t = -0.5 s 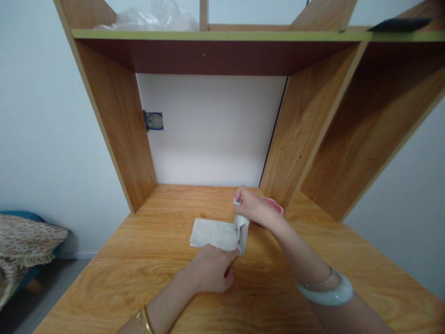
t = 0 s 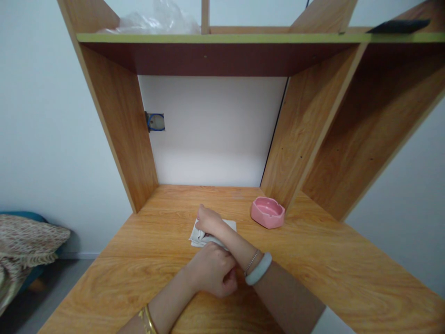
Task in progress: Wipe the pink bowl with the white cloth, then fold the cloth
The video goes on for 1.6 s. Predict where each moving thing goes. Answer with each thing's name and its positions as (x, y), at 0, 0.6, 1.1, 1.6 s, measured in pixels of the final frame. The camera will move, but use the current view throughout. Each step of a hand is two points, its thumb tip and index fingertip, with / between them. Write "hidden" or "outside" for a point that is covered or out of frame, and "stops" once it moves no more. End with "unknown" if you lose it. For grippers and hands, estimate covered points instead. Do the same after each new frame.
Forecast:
white cloth: (212, 236) (218, 234) (259, 244) (284, 243)
left hand: (230, 277)/(231, 278) (200, 222)/(204, 226) (201, 225)/(204, 228) (204, 231)/(206, 235)
right hand: (200, 225)/(199, 215) (234, 226)/(248, 237) (280, 240)/(289, 241) (293, 228)/(297, 230)

